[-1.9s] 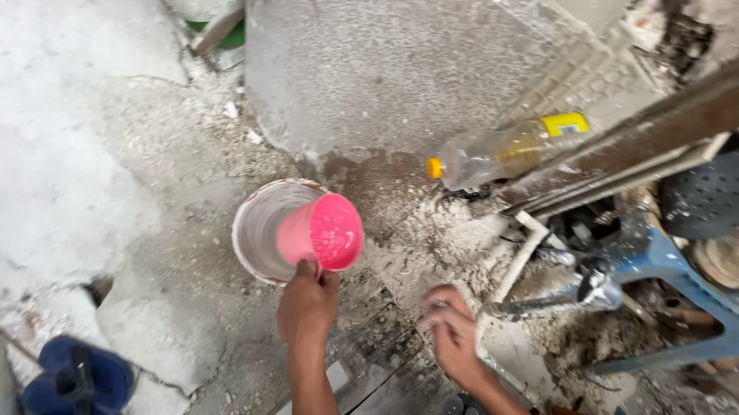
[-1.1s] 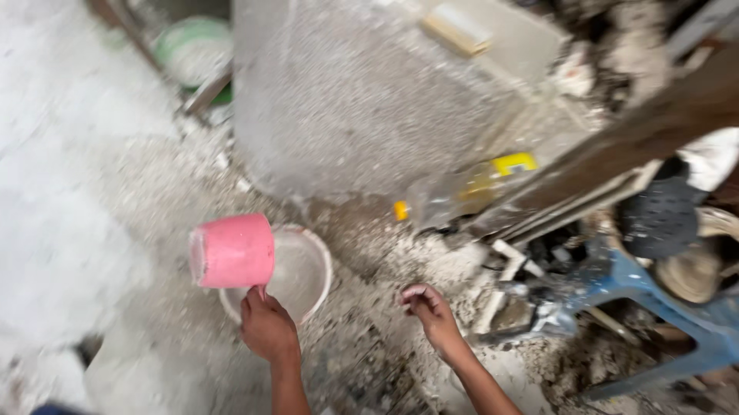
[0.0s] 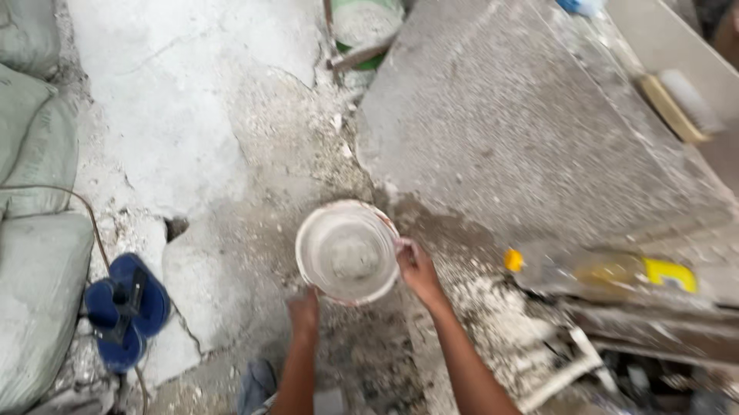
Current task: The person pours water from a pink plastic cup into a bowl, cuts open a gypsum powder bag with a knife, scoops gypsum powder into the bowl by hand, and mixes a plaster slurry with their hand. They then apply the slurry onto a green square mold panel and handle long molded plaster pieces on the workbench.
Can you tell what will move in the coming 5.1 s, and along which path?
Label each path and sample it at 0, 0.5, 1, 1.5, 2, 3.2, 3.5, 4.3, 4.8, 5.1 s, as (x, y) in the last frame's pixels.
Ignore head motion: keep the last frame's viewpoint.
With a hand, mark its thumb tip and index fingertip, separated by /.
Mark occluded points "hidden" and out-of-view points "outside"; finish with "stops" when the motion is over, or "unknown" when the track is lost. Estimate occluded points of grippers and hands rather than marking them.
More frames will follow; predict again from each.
small plaster-coated mixing bucket: (349, 252) (334, 258) (44, 94) outside outside outside outside outside outside outside
left hand: (313, 271)/(305, 275) (280, 278)/(283, 296) outside outside outside outside outside outside outside outside
right hand: (393, 246)/(393, 234) (348, 198)/(366, 208) outside/(206, 18) outside outside outside outside outside outside outside

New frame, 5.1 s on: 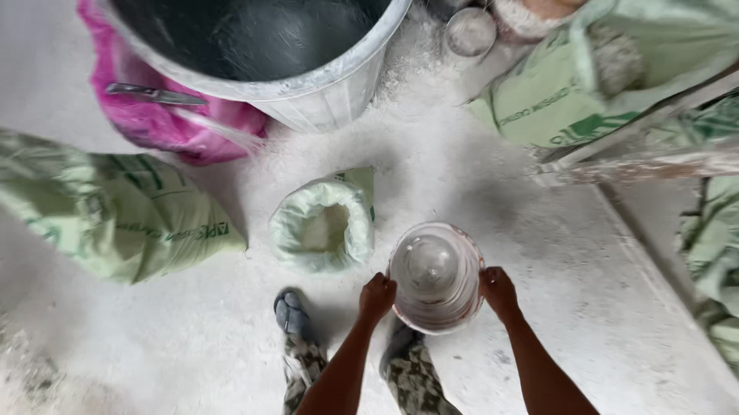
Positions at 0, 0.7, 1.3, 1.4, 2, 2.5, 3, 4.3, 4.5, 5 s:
small rolled-down, nearly empty green sack: (324, 224) (333, 237) (361, 187) (346, 214) stops
tall green APLUS gypsum bag: (115, 213) (115, 213) (115, 213) (115, 213) (115, 213) (115, 213) (149, 235) (121, 285) (141, 294) (240, 264)
dark-handled knife: (155, 95) (155, 95) (155, 95) (155, 95) (158, 107) outside (48, 191) outside outside (159, 254)
left hand: (391, 278)/(388, 281) (314, 271)/(295, 274) (335, 211)/(325, 204) (327, 214)/(318, 205) (185, 122)/(180, 109) (62, 186)/(64, 172) (118, 222)/(117, 211) (53, 281)/(48, 308) (62, 288)/(57, 315) (212, 273)/(202, 278)
right hand: (484, 272)/(488, 279) (389, 235)/(408, 218) (427, 208)/(442, 196) (421, 220)/(435, 205) (307, 294)/(311, 285) (182, 296)/(210, 267) (183, 284)/(199, 269) (164, 359)/(179, 339) (201, 370)/(218, 348) (269, 369)/(281, 345)

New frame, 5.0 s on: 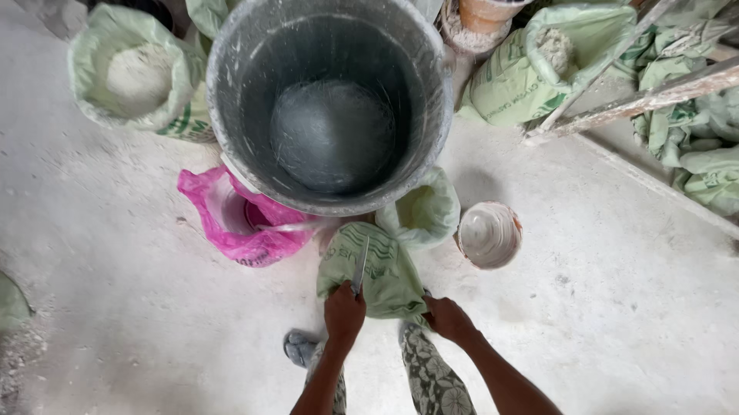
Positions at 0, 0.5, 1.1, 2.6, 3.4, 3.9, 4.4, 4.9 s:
tall green APLUS gypsum bag: (372, 270) (376, 275) (379, 285) (392, 283) (408, 292) (413, 290) (417, 288) (414, 280)
dark-handled knife: (359, 271) (308, 307) hidden (376, 296) (378, 268) (405, 289) (413, 281) (408, 256)
left hand: (358, 284)/(350, 292) (302, 330)/(291, 308) (309, 304)/(306, 308) (369, 308)/(363, 294) (375, 289)/(365, 279) (396, 310)/(389, 298) (404, 294)/(399, 283) (407, 264)/(399, 255)
right hand: (429, 330)/(426, 312) (366, 326)/(376, 325) (330, 312)/(324, 328) (381, 322)/(380, 322) (404, 276)/(404, 276) (415, 284)/(421, 282) (432, 284)/(436, 285) (443, 272)/(436, 271)

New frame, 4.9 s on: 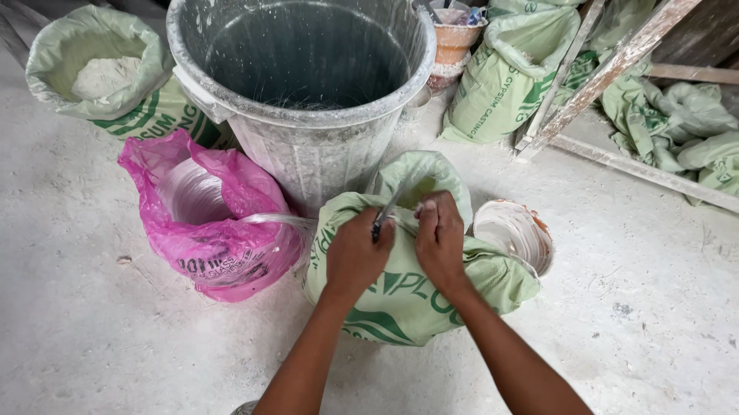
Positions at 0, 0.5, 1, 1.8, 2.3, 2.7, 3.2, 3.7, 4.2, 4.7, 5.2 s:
tall green APLUS gypsum bag: (410, 279) (410, 279) (384, 275) (391, 285) (394, 286) (391, 285) (401, 278) (395, 274) (405, 268) stops
dark-handled knife: (389, 207) (399, 211) (386, 209) (364, 205) (357, 207) (365, 194) (365, 210) (385, 232) (409, 211) (407, 201) (407, 221)
left hand: (390, 220)/(379, 217) (401, 222)/(390, 216) (371, 227)/(359, 233) (370, 216)/(353, 233) (369, 220)/(355, 221) (374, 212)/(364, 226) (374, 240)/(357, 230) (389, 256)/(380, 246) (406, 236)/(398, 223) (397, 233)/(395, 207) (397, 251)/(397, 222)
right hand: (440, 203)/(431, 213) (440, 190)/(427, 206) (559, 188)/(552, 192) (392, 235)/(397, 228) (386, 230)/(385, 222) (391, 233)/(392, 226) (393, 225)/(398, 223) (403, 216)/(409, 214) (417, 208)/(424, 209) (428, 204)/(435, 208) (425, 208)/(432, 208)

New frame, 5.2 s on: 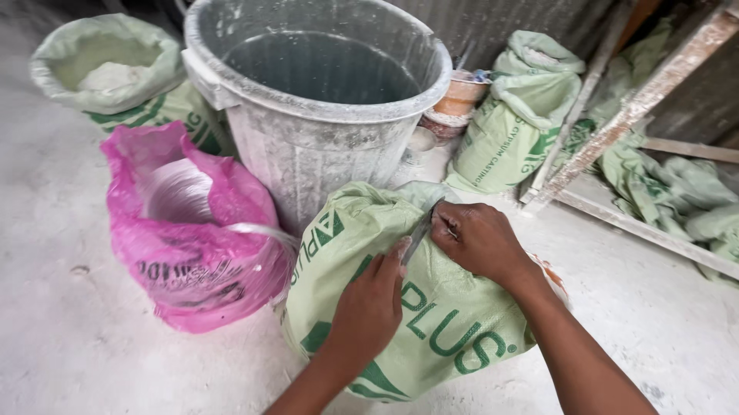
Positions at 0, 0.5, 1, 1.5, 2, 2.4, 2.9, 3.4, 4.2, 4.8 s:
tall green APLUS gypsum bag: (410, 302) (413, 312) (399, 303) (398, 301) (398, 297) (397, 298) (399, 296) (415, 301) (383, 286) (383, 286)
dark-handled knife: (416, 239) (435, 227) (448, 256) (442, 278) (444, 283) (478, 248) (450, 302) (474, 250) (199, 209) (231, 201)
thin white stitching string: hidden hidden hidden hidden hidden (496, 280) (484, 271) (605, 360) (664, 371) (725, 382)
left hand: (401, 273)/(403, 239) (417, 279)/(415, 240) (424, 307)/(427, 265) (416, 323)/(422, 284) (419, 333)/(426, 287) (451, 291)/(450, 250) (426, 353)/(430, 303) (452, 287)/(445, 251) (200, 241)/(189, 220) (417, 310)/(409, 268)
right hand: (437, 227)/(444, 228) (442, 245)/(450, 243) (464, 261)/(465, 261) (462, 269)/(465, 267) (467, 273)/(473, 276) (505, 266)/(506, 283) (507, 266)/(511, 287) (674, 326)/(660, 356) (523, 354)/(527, 369) outside

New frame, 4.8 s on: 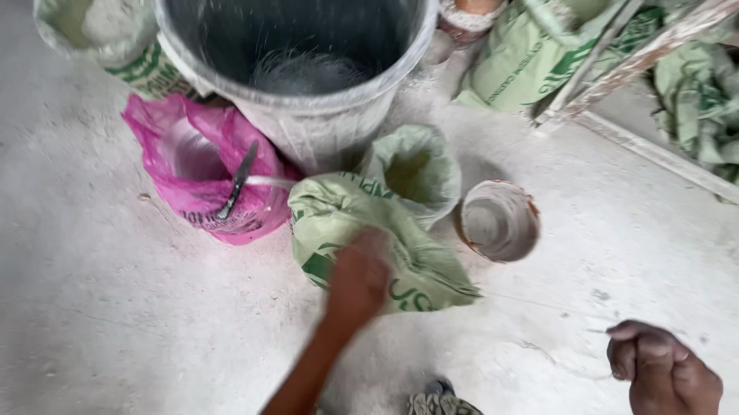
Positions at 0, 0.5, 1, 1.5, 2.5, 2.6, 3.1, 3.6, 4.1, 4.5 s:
thin white stitching string: (595, 334) outside outside outside outside outside outside outside outside outside
left hand: (380, 266)/(376, 234) outside outside outside outside outside outside outside outside outside
right hand: (650, 336)/(621, 337) outside outside outside outside outside outside outside outside outside

